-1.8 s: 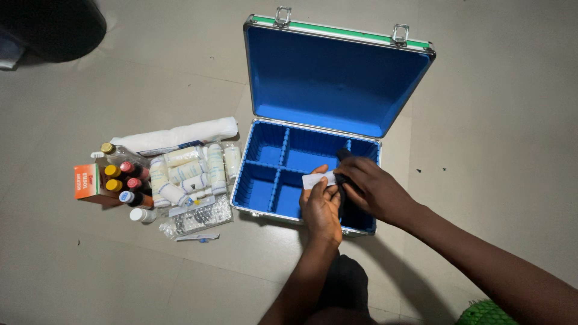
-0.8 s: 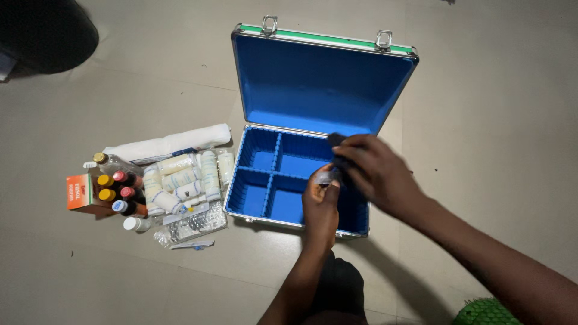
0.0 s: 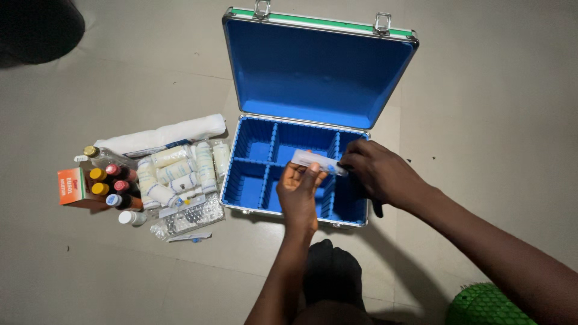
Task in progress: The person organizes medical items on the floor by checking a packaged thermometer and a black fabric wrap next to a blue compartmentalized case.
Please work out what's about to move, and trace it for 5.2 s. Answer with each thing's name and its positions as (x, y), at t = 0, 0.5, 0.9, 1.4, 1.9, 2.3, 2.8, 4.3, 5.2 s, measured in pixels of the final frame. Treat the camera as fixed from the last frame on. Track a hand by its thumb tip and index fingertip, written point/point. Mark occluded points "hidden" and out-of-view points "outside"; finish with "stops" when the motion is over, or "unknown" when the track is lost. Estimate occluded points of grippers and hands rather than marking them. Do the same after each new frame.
black cloth: (361, 188) (361, 171) (356, 190) (352, 196) (358, 209) (338, 159) (349, 178) (338, 180) (407, 159)
slim white packet with blue-tipped item: (320, 162) (335, 169) (336, 177) (331, 179) (326, 179) (312, 173) (316, 170) (319, 163) (345, 193)
left hand: (317, 165)/(312, 155) (328, 166)/(326, 159) (337, 172)/(332, 159) (331, 178)/(324, 163) (313, 171)/(321, 171) (299, 173)/(303, 173) (294, 170)/(298, 169) (296, 174)/(300, 172) (343, 190)/(343, 185)
right hand: (355, 172)/(344, 162) (348, 153)/(341, 142) (335, 164)/(330, 153) (333, 178)/(326, 170) (329, 189)/(324, 184) (333, 199)/(324, 189) (353, 172)/(345, 155) (350, 173)/(349, 163) (427, 134)/(426, 126)

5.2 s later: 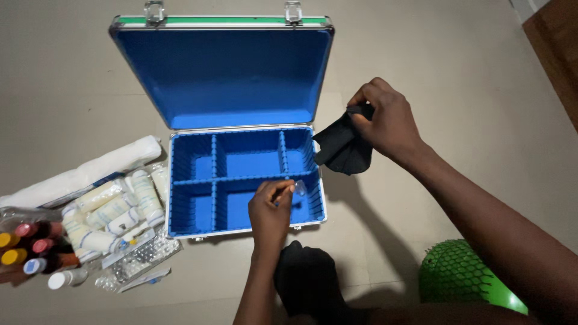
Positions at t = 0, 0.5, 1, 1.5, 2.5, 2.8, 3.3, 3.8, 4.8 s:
black cloth: (345, 144) (350, 159) (347, 162) (341, 168) (344, 163) (344, 168) (343, 171) (331, 174) (270, 212)
left hand: (292, 186)/(291, 181) (301, 187)/(300, 181) (295, 185)/(293, 182) (287, 179)/(287, 175) (295, 187)/(296, 183) (295, 188)/(297, 182) (297, 185)/(297, 180) (290, 177)/(290, 172) (141, 282)/(129, 267)
right hand: (358, 117)/(356, 109) (358, 132)/(357, 123) (355, 136)/(355, 126) (348, 142)/(347, 134) (350, 137)/(350, 129) (348, 142)/(348, 134) (343, 145)/(345, 139) (334, 151)/(332, 141) (271, 197)/(266, 179)

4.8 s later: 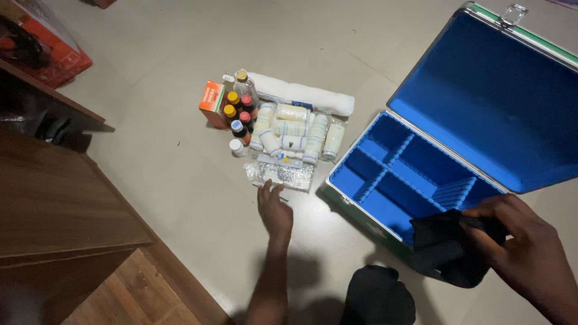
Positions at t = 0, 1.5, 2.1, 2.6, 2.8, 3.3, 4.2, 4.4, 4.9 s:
black cloth: (452, 246) outside outside outside outside outside outside outside hidden
slim white packet with blue-tipped item: (273, 190) outside outside outside outside outside outside outside outside
left hand: (279, 201)/(280, 185) outside unknown
right hand: (467, 235)/(473, 216) outside unknown

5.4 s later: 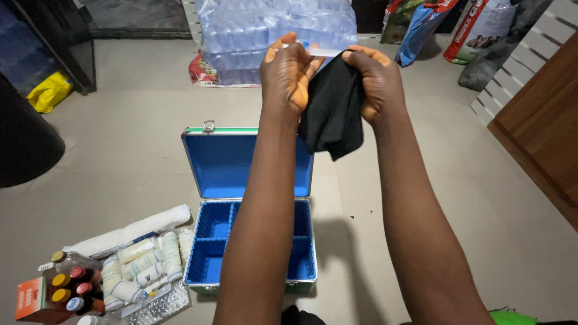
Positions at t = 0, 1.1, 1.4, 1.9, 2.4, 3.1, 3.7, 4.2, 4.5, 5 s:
black cloth: (333, 107) (330, 111) (318, 119) (319, 130) (324, 139) (350, 95) (327, 115) (325, 129) (323, 138) (329, 112)
slim white packet with blue-tipped item: (318, 50) (334, 63) (328, 58) (321, 49) (319, 52) (314, 81) (313, 71) (296, 78) (282, 83) (304, 78)
left hand: (303, 49)/(293, 33) (328, 57)/(330, 55) (320, 59)/(320, 52) (311, 52)/(311, 47) (311, 56)/(307, 53) (317, 79)/(314, 70) (311, 63)/(314, 59) (291, 69)/(293, 66) (280, 72)/(284, 73) (300, 66)/(304, 68)
right hand: (346, 57)/(346, 50) (350, 61)/(346, 59) (329, 67)/(326, 64) (312, 76)/(309, 66) (304, 89)/(302, 79) (363, 55)/(370, 46) (322, 62)/(319, 52) (308, 84)/(302, 73) (304, 101)/(297, 94) (322, 74)/(324, 66)

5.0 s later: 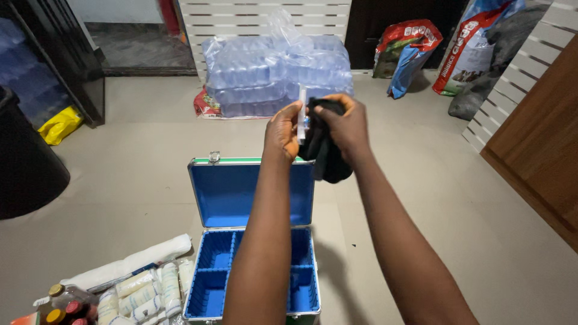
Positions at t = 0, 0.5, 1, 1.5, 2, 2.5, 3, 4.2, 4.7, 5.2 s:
black cloth: (325, 144) (321, 152) (334, 147) (330, 141) (317, 152) (316, 163) (332, 172) (323, 162) (328, 170) (320, 163)
slim white packet with blue-tipped item: (302, 114) (314, 110) (327, 119) (326, 115) (305, 103) (295, 103) (293, 104) (289, 100) (275, 105) (293, 105)
left hand: (298, 104)/(302, 105) (314, 107)/(316, 104) (328, 116)/(330, 111) (326, 111)/(329, 104) (301, 103)/(304, 95) (291, 103)/(292, 96) (288, 102)/(295, 93) (289, 97)/(291, 92) (269, 98)/(280, 93) (287, 97)/(301, 89)
right hand: (317, 111)/(318, 105) (320, 109)/(322, 108) (338, 101)/(341, 99) (339, 96)/(345, 94) (308, 110)/(313, 106) (299, 121)/(306, 117) (312, 142)/(308, 135) (305, 118)/(299, 108) (301, 135)/(295, 127) (305, 112)/(304, 104)

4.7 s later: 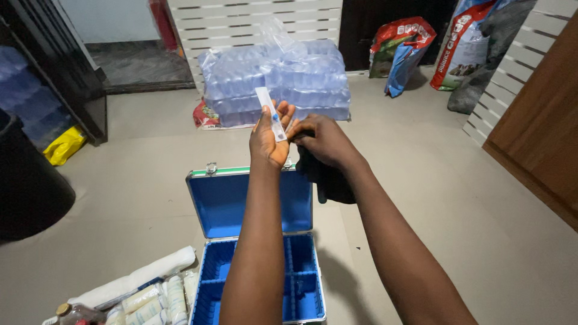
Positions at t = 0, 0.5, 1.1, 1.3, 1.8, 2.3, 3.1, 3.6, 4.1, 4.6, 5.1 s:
black cloth: (325, 176) (317, 169) (313, 180) (319, 181) (328, 170) (337, 134) (315, 171) (311, 177) (334, 170) (339, 185) (367, 278)
slim white packet with blue-tipped item: (271, 114) (289, 113) (273, 115) (274, 115) (277, 113) (304, 110) (301, 109) (300, 118) (301, 141) (311, 154) (320, 253)
left hand: (264, 107)/(275, 102) (282, 106)/(296, 97) (265, 108)/(279, 98) (265, 108)/(278, 99) (264, 106)/(280, 100) (303, 119)/(301, 107) (276, 106)/(299, 103) (277, 111)/(297, 112) (298, 129)/(304, 133) (305, 159)/(308, 153) (315, 256)/(317, 238)
right hand: (296, 143)/(290, 135) (299, 120)/(298, 112) (291, 133)/(289, 125) (292, 139)/(287, 133) (308, 137)/(299, 132) (337, 97)/(335, 86) (299, 130)/(290, 121) (301, 133)/(292, 124) (326, 126)/(321, 119) (335, 150)/(329, 143) (332, 243)/(328, 244)

